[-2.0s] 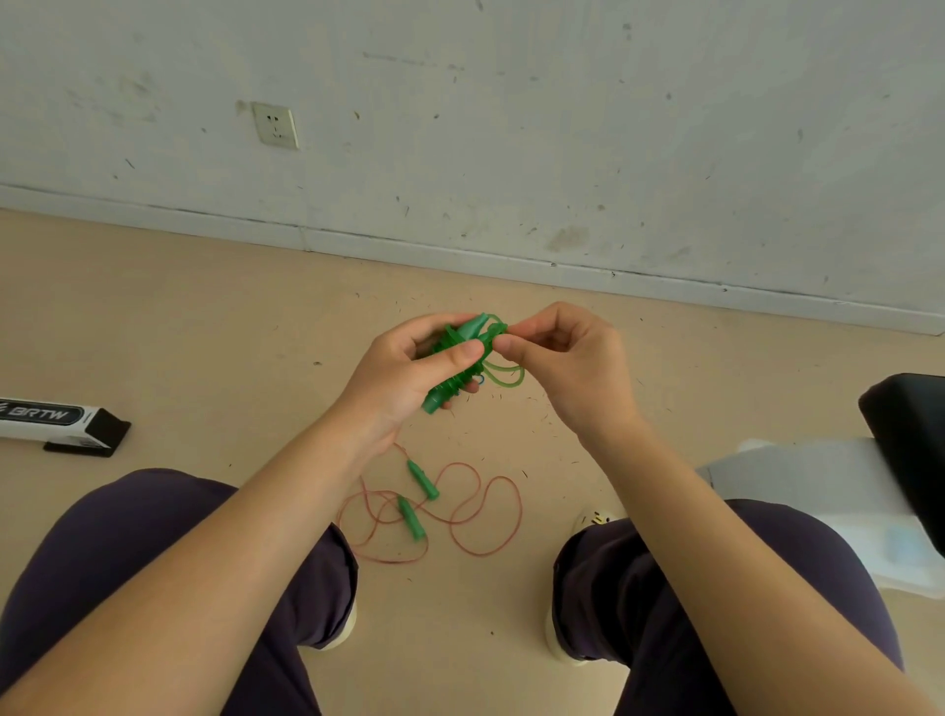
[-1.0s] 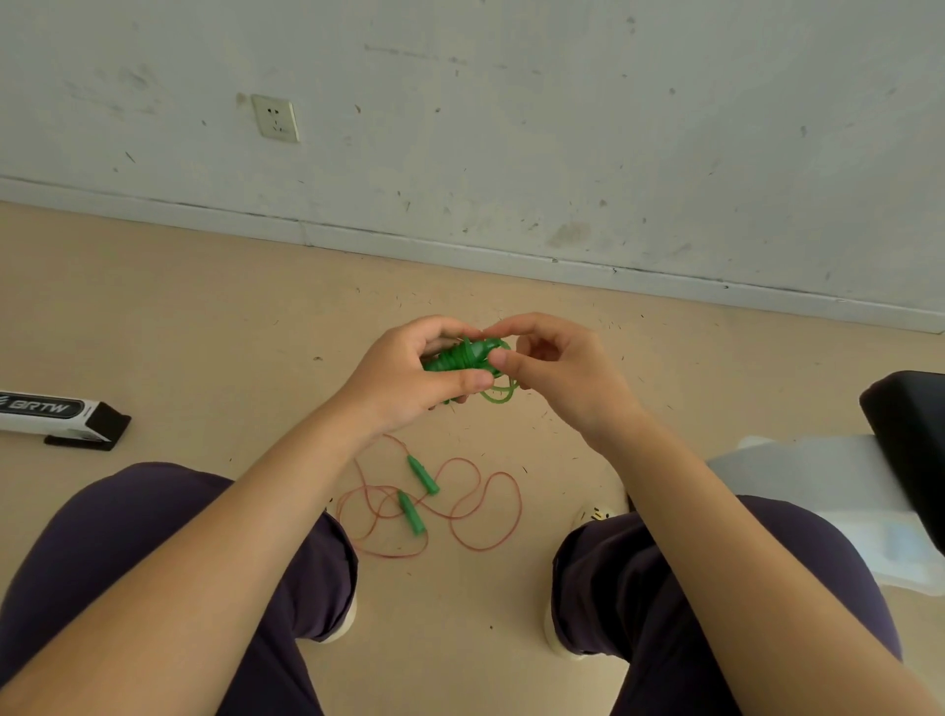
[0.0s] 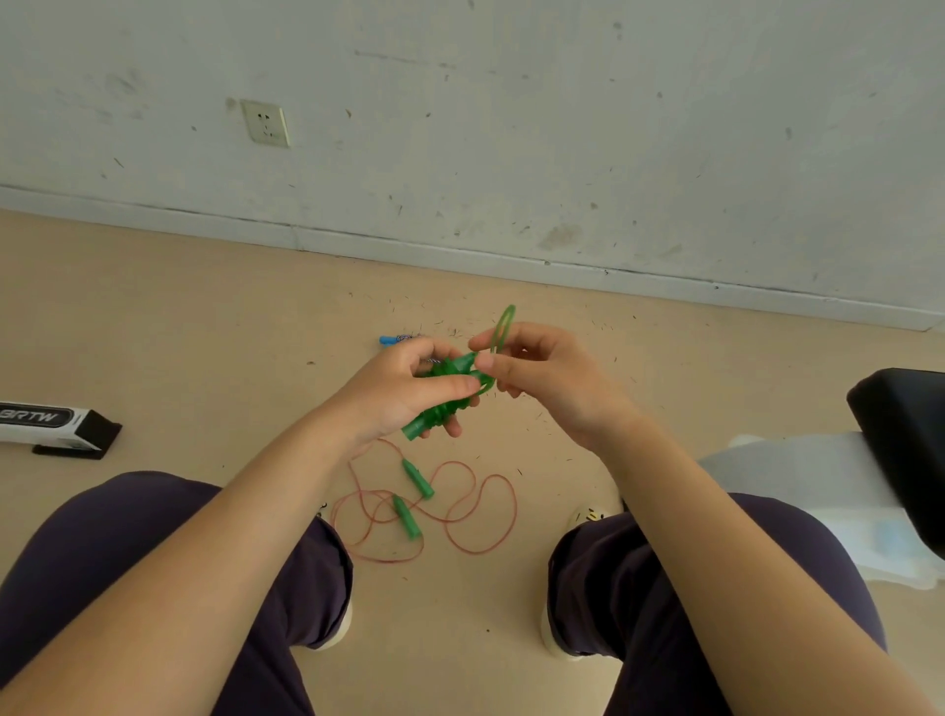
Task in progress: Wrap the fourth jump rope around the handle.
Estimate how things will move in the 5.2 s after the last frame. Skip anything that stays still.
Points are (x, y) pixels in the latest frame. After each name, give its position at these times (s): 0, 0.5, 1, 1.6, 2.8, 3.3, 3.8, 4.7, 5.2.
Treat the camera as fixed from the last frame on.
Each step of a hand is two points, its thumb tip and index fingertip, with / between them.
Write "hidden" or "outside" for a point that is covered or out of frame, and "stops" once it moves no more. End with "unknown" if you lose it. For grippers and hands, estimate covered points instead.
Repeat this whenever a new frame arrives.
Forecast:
green jump rope with green handles: (449, 384) (458, 382) (449, 380) (448, 362) (440, 379) (449, 384) (435, 358) (452, 362) (443, 365)
left hand: (476, 379)/(472, 366) (482, 362)/(478, 378) (488, 392)/(478, 355) (481, 361)/(474, 357) (470, 380)/(466, 379) (479, 392)/(468, 392) (462, 355)/(456, 359) (481, 367)/(480, 359) (470, 360)/(467, 343)
right hand: (478, 361)/(473, 349) (518, 316)/(526, 341) (504, 323)/(508, 340) (508, 325)/(512, 331) (502, 341)/(506, 325) (486, 390)/(498, 385) (519, 339)/(519, 342) (485, 345)/(515, 396) (491, 319)/(490, 368)

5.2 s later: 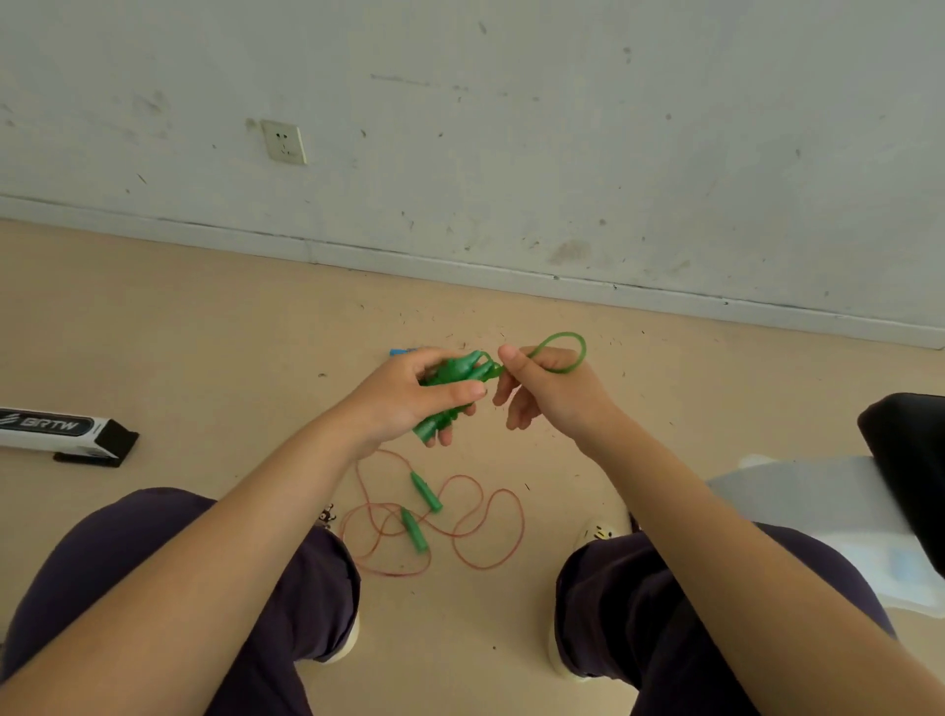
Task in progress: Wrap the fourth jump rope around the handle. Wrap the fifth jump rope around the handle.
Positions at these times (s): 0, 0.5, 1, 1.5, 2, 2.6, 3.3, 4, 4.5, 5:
green jump rope with green handles: (453, 384) (465, 396) (493, 416) stops
red jump rope with green handles: (428, 517) (428, 517) (428, 517) (432, 502) (446, 412) (401, 344) (419, 411) (424, 427) (405, 409) (409, 407)
left hand: (481, 384)/(478, 367) (465, 382)/(447, 381) (431, 430)/(422, 427) (432, 480)/(433, 483) (466, 378)/(474, 385) (403, 310)/(414, 334) (472, 404)/(463, 418) (485, 419)/(469, 431) (464, 394)/(452, 407) (468, 388)/(459, 402)
right hand: (502, 343)/(501, 391) (493, 380)/(490, 398) (461, 412)/(467, 424) (426, 496)/(427, 493) (488, 378)/(490, 381) (498, 362)/(510, 386) (525, 361)/(561, 375) (486, 435)/(490, 418) (497, 410)/(508, 395) (497, 407)/(503, 383)

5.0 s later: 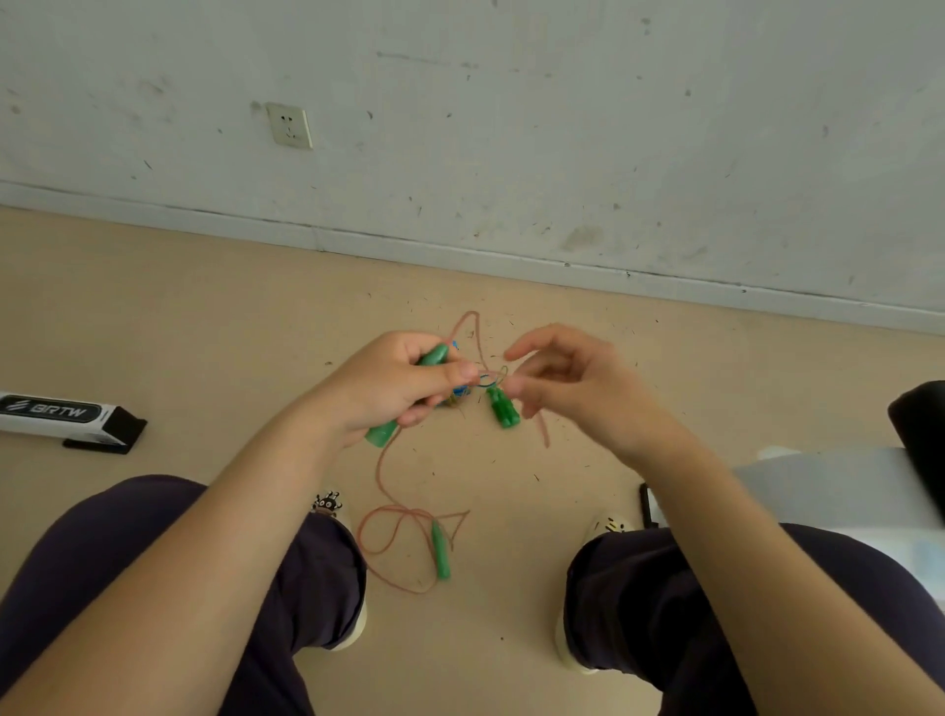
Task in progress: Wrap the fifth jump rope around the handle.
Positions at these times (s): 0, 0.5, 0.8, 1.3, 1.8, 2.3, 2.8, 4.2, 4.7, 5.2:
red jump rope with green handles: (413, 391) (413, 392) (397, 369) (391, 370) (384, 366) (382, 366) (387, 374) (398, 387) (403, 393) (403, 400)
left hand: (476, 371)/(466, 387) (475, 371)/(466, 385) (451, 350)/(448, 360) (449, 349)/(444, 361) (444, 343)/(437, 355) (445, 347)/(435, 358) (447, 352)/(444, 365) (464, 366)/(455, 384) (471, 372)/(459, 388) (465, 380)/(457, 392)
right hand: (506, 392)/(513, 367) (508, 383)/(510, 362) (557, 336)/(561, 331) (552, 337)/(563, 331) (554, 332)/(568, 324) (524, 356)/(537, 351) (566, 327)/(575, 326) (495, 372)/(509, 370) (487, 382)/(505, 377) (478, 399)/(487, 379)

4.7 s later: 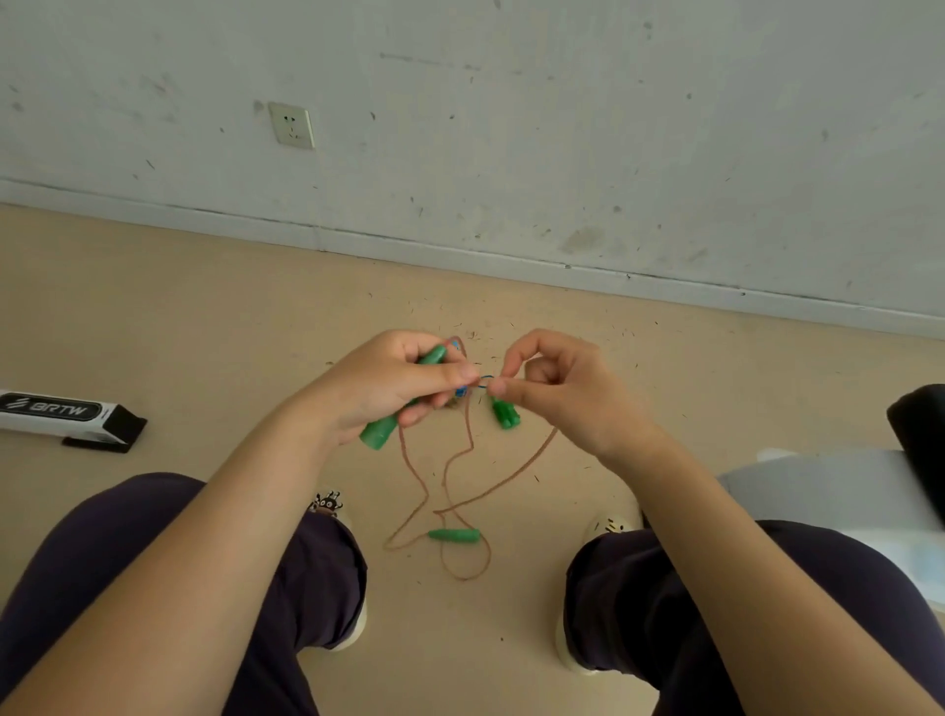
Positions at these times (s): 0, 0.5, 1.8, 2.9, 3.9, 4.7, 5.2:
red jump rope with green handles: (411, 393) (409, 399) (418, 413) (417, 410) (440, 434) (465, 379) (472, 388)
left hand: (476, 373)/(465, 388) (470, 380)/(462, 392) (483, 395)/(473, 409) (478, 392)/(476, 403) (497, 440)/(499, 436) (474, 410)/(461, 407) (487, 411)/(484, 412)
right hand: (493, 382)/(510, 378) (484, 400)/(493, 380) (493, 403)/(494, 387) (488, 393)/(490, 384) (484, 399)/(483, 390) (525, 358)/(523, 365) (508, 357)/(497, 371)

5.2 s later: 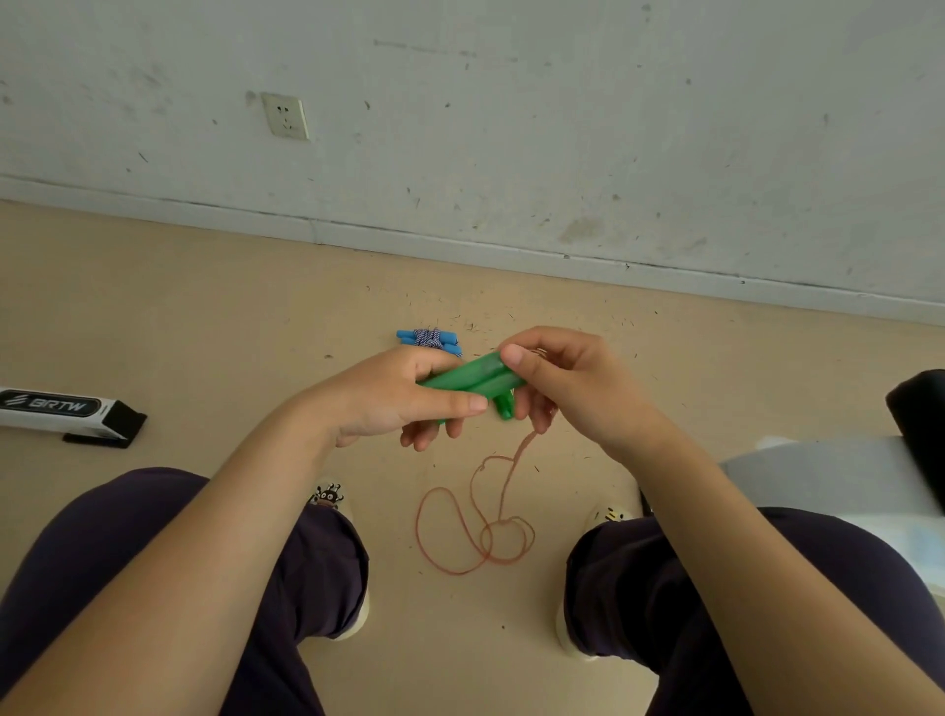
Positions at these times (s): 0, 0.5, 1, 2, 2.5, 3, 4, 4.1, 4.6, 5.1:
red jump rope with green handles: (470, 378) (471, 361) (455, 360) (487, 369) (492, 353) (484, 332) (502, 414) (498, 409) (493, 393) (477, 322)
left hand: (484, 400)/(481, 402) (485, 382)/(468, 397) (464, 377)/(451, 390) (490, 359)/(505, 370) (480, 351)/(501, 329) (483, 348)/(496, 330) (504, 414)/(511, 422) (505, 407)/(513, 414) (507, 400)/(507, 399) (470, 330)/(477, 326)
right hand: (505, 346)/(494, 361) (523, 329)/(509, 342) (506, 375)/(504, 363) (494, 382)/(496, 349) (497, 360)/(487, 368) (491, 342)/(486, 377) (500, 367)/(500, 385) (498, 359)/(500, 377) (491, 355)/(507, 370) (488, 345)/(486, 353)

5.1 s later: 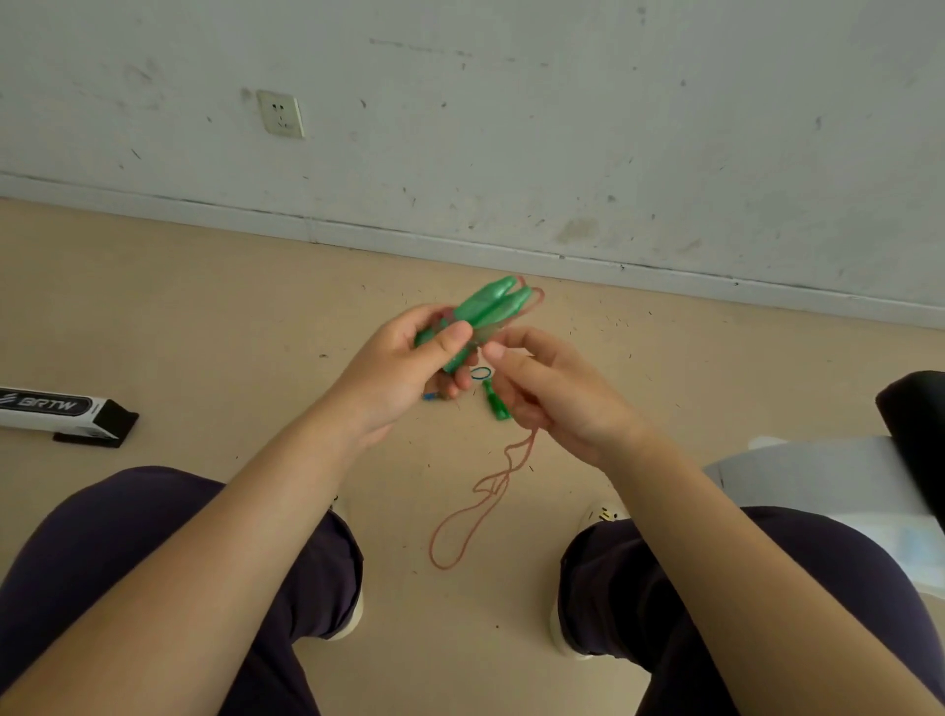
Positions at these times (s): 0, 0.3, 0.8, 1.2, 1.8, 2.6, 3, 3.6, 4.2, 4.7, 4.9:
red jump rope with green handles: (472, 322) (478, 339) (485, 337) (483, 328) (470, 317) (490, 392) (487, 378) (483, 352) (444, 310) (500, 403) (492, 400)
left hand: (465, 331)/(472, 326) (475, 340)/(480, 347) (477, 339)/(482, 324) (469, 333)/(479, 331) (456, 317)/(462, 324) (501, 397)/(509, 378) (517, 398)/(509, 366) (495, 367)/(504, 332) (449, 320)/(441, 308) (503, 403)/(508, 390) (503, 413)/(512, 386)
right hand: (483, 345)/(482, 353) (504, 329)/(486, 360) (498, 335)/(491, 349) (489, 342)/(487, 359) (483, 349)/(470, 349) (492, 356)/(493, 368) (493, 342)/(492, 356) (508, 326)/(485, 356) (472, 371)/(475, 392) (496, 377)/(524, 368) (489, 377)/(515, 375)

